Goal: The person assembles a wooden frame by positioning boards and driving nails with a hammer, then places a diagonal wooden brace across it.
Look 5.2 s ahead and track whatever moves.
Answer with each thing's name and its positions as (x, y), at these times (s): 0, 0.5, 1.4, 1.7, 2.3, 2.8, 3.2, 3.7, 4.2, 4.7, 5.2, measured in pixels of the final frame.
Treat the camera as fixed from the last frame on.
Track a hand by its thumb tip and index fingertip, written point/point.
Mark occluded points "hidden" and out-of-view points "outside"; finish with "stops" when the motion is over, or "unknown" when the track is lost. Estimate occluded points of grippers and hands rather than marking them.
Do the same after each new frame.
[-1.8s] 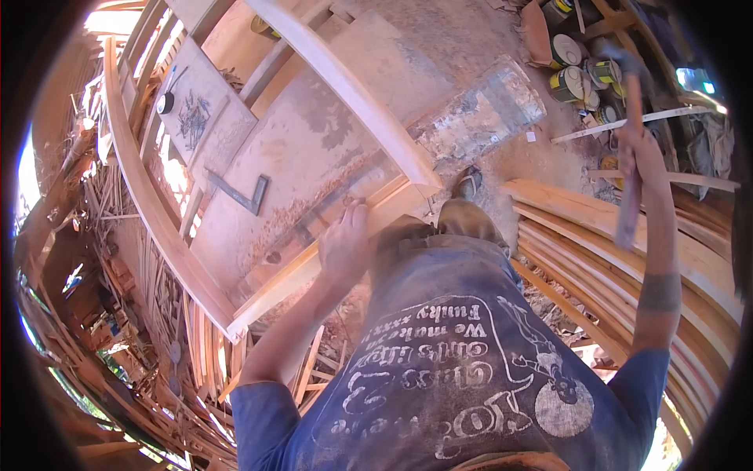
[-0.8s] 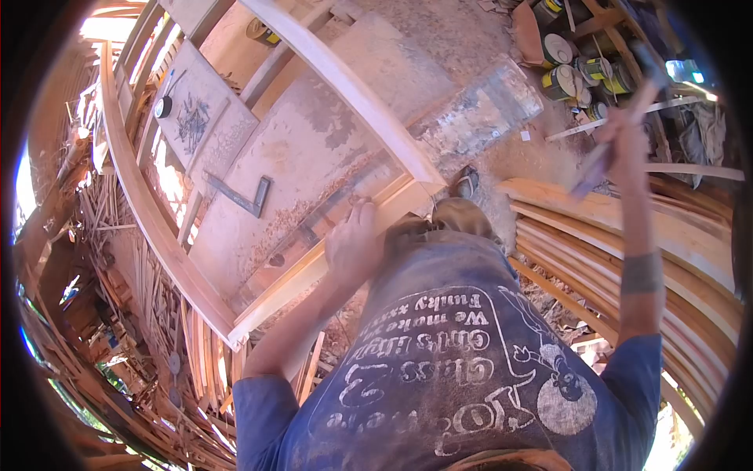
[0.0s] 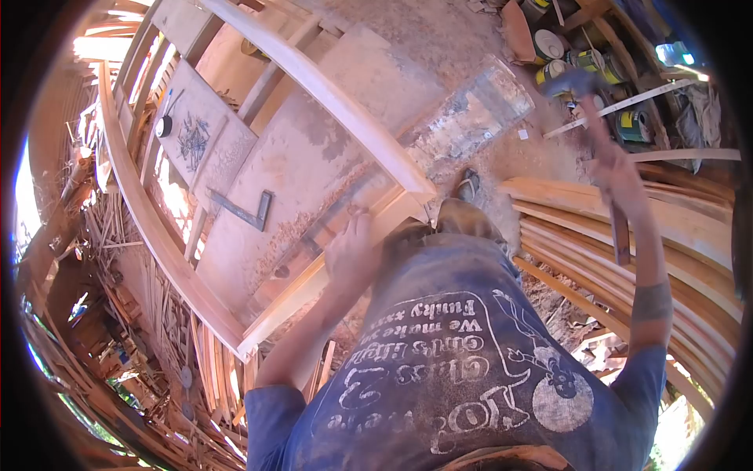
claw hammer with wooden handle: (597, 132) (583, 147) (471, 277) (442, 298) (433, 312) (466, 335) (420, 298) (447, 314) (478, 335) (475, 341) (383, 266)
L-shaped wooden frame section: (394, 208) (394, 205) (368, 230) (381, 229) (383, 220) (383, 215) (382, 206) (383, 215) (380, 206) (378, 202) (377, 215)
left hand: (381, 237)/(365, 216) (380, 239)/(365, 216) (369, 109)/(367, 87) (377, 111)/(369, 105) (378, 110)/(363, 102) (374, 101)/(362, 96) (367, 96)/(350, 91) (371, 107)/(356, 102) (370, 99)/(352, 97) (361, 99)/(342, 98) (364, 101)/(349, 101)
right hand: (593, 168)/(589, 159) (559, 176)/(561, 172) (465, 284)/(464, 293) (444, 297)/(431, 302) (445, 310)/(431, 317) (468, 331)/(457, 334) (423, 294)/(408, 304) (451, 312)/(436, 316) (488, 334)/(470, 330) (478, 332)/(463, 330) (377, 264)/(361, 274)

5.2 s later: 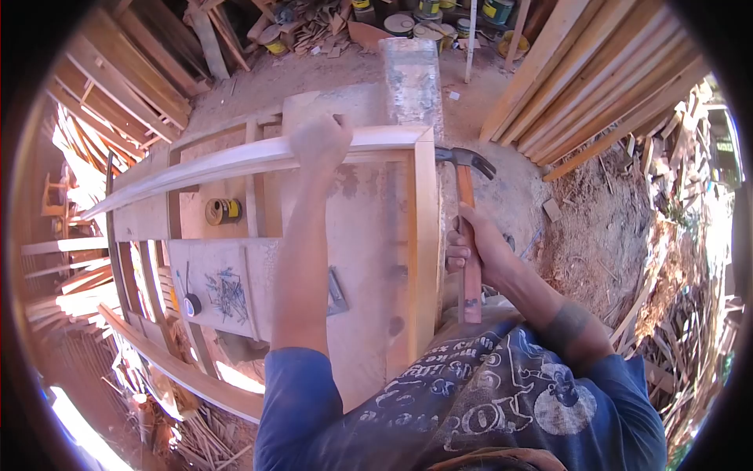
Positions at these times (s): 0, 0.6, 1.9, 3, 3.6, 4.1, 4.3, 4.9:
claw hammer with wooden handle: (466, 200) (460, 204) (563, 243) (515, 164) (507, 183) (544, 117) (536, 82) (488, 27)
L-shaped wooden frame section: (424, 188) (432, 192) (415, 184) (392, 187) (382, 191) (385, 200) (392, 210) (411, 224)
left hand: (339, 115)/(328, 130) (339, 115)/(331, 126) (333, 114)/(323, 129) (322, 119)/(310, 136) (319, 118)/(307, 137) (302, 125)/(250, 155) (309, 125)/(262, 157) (337, 142)/(317, 162)
right hand: (461, 205)/(458, 226) (458, 205)/(453, 225) (558, 220)/(540, 242) (510, 164)/(507, 183) (502, 190)/(506, 208) (540, 120)/(544, 134) (535, 88)/(542, 99) (497, 38)/(507, 46)

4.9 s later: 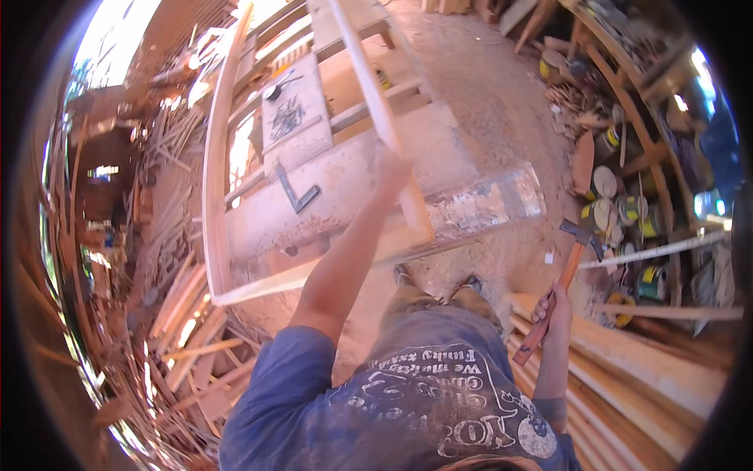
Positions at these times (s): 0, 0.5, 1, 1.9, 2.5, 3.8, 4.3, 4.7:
claw hammer with wooden handle: (569, 268) (533, 244) (400, 294) (287, 412) (239, 370) (242, 376) (223, 353) (231, 368)
L-shaped wooden frame section: (386, 245) (379, 253) (379, 253) (379, 253) (379, 253) (246, 279) (225, 287) (225, 287)
long mitered wooden board: (215, 153) (215, 153) (215, 153) (189, 231) (194, 206) (181, 235) (188, 206) (175, 195)
left hand: (413, 161)/(395, 151) (266, 280)/(248, 266) (234, 304)/(236, 284) (229, 307)/(230, 293) (217, 265)/(217, 254) (211, 295)/(217, 282) (205, 220)/(209, 205) (201, 236)/(203, 223)
right hand: (558, 280)/(554, 293) (527, 254)/(523, 265) (395, 295)/(391, 304) (284, 407)/(283, 408) (238, 366)/(236, 367) (238, 371)/(237, 371) (223, 349)/(220, 349) (233, 366)/(229, 365)

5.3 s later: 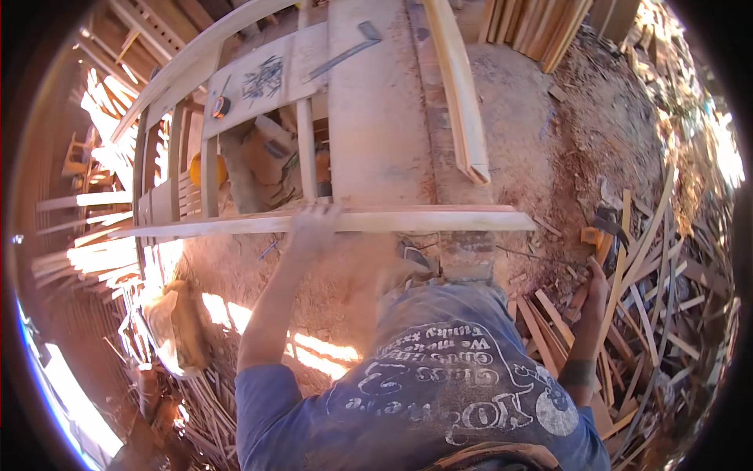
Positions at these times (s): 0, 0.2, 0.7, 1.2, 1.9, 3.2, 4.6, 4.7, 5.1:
claw hammer with wooden handle: (601, 253) (568, 260) (570, 255) (543, 234) (545, 230) (525, 182) stops
long mitered wooden board: (312, 220) (312, 203) (344, 191) (398, 186) (359, 152) (355, 139) (367, 136) (364, 137) (354, 146)
left hand: (354, 233)/(339, 207) (324, 216)/(306, 196) (340, 213)/(333, 177) (448, 212)/(459, 174) (440, 191)/(454, 169) (450, 181)/(481, 174) (447, 183)/(482, 173) (447, 182)/(481, 172) (438, 188)/(461, 178)
right hand: (594, 257)/(591, 265) (563, 267)/(560, 277) (563, 274)/(562, 282) (541, 254)/(539, 262) (540, 254)/(539, 262) (534, 200)/(523, 212) (536, 205)/(527, 217) stops

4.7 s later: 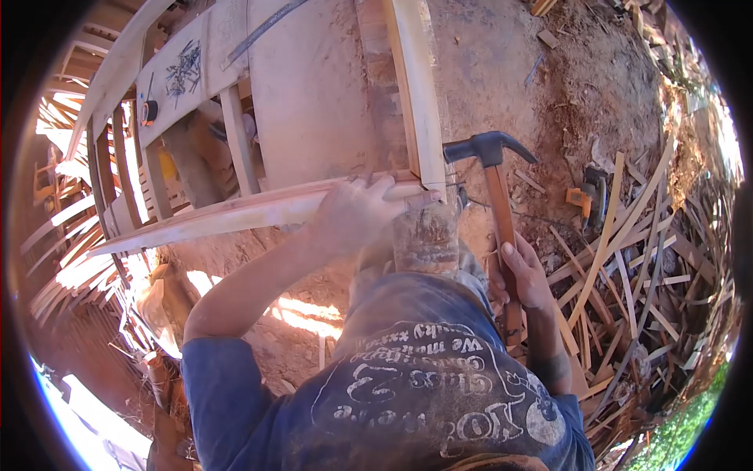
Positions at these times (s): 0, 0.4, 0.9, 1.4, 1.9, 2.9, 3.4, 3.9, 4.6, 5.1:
claw hammer with wooden handle: (500, 206) (499, 209) (501, 211) (498, 209) (505, 207) (497, 209) (512, 230) (508, 232) (644, 253) (546, 208)
long mitered wooden board: (256, 212) (251, 216) (253, 217) (255, 214) (252, 212) (250, 212) (272, 224) (267, 229) (252, 227) (249, 220)
left hand: (392, 206)/(437, 196) (382, 214)/(411, 201) (390, 208)/(437, 196) (394, 206)/(436, 195) (385, 210)/(431, 190) (394, 210)/(431, 187) (402, 215)/(428, 182) (400, 214)/(426, 183) (386, 208)/(421, 184) (396, 216)/(426, 187)
right hand: (506, 240)/(493, 249) (505, 242)/(492, 249) (506, 242)/(493, 249) (496, 245)/(495, 251) (515, 231)/(503, 243) (501, 237)/(498, 254) (518, 249)/(511, 261) (518, 250)/(511, 265) (647, 253)/(634, 254) (549, 226)/(536, 242)

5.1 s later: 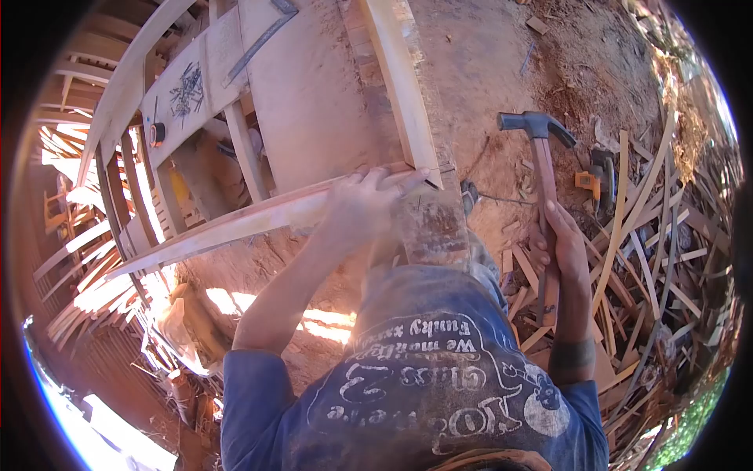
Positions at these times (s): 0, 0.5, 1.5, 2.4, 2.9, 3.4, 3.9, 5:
claw hammer with wooden handle: (546, 183) (490, 181) (522, 191) (500, 159) (505, 176) (506, 167) (516, 161) (530, 160)
left hand: (399, 205)/(425, 174) (393, 202)/(425, 175) (384, 203)/(420, 175) (398, 204)/(421, 179) (388, 221)/(378, 186) (387, 208)/(380, 172) (386, 207)/(378, 174) (382, 204)/(382, 177)
right hand: (551, 200)/(541, 218) (499, 204)/(495, 225) (524, 220)/(525, 230) (526, 200)/(532, 179) (527, 223)/(534, 203) (526, 211)/(532, 194) (526, 205)/(532, 192) (531, 199)/(532, 192)

